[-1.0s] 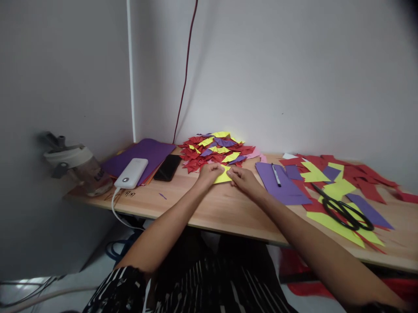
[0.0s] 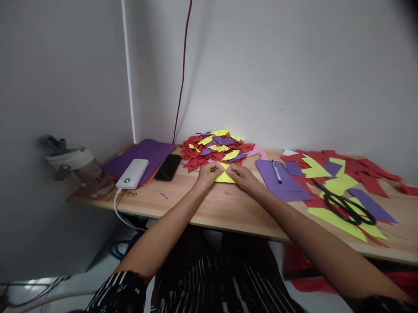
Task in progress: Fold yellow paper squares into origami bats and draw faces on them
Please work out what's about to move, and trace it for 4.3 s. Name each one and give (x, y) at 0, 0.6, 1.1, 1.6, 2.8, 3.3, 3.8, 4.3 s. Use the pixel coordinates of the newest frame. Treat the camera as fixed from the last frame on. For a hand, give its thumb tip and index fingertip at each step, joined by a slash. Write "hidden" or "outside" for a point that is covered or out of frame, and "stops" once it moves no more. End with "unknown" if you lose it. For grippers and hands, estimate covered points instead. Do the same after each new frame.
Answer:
left hand: (227, 170)/(223, 171) (223, 166)/(219, 171) (229, 172)/(223, 173) (228, 175)/(225, 177) (229, 172)/(226, 177) (226, 171)/(223, 176) (217, 165)/(215, 170) (223, 166)/(219, 170)

